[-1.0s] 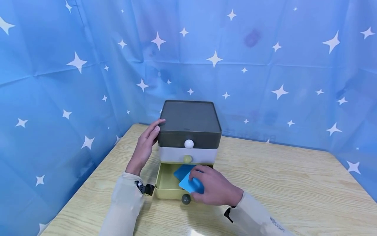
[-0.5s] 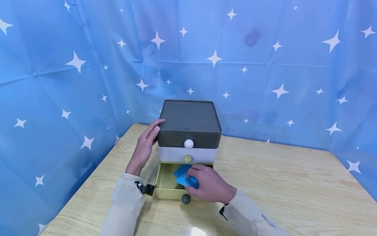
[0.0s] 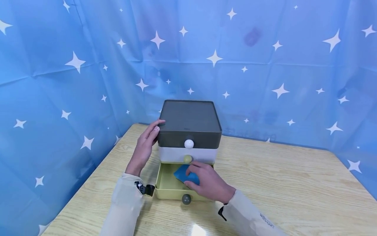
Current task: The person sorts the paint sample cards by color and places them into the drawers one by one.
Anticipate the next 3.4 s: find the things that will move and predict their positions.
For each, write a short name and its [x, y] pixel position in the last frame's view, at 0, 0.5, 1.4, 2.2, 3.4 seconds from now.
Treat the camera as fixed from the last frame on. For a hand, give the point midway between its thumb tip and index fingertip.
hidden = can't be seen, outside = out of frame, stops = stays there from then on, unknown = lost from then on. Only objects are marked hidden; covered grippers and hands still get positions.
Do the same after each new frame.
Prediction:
right hand: [190, 181] [188, 195] [190, 210] [190, 191] unknown

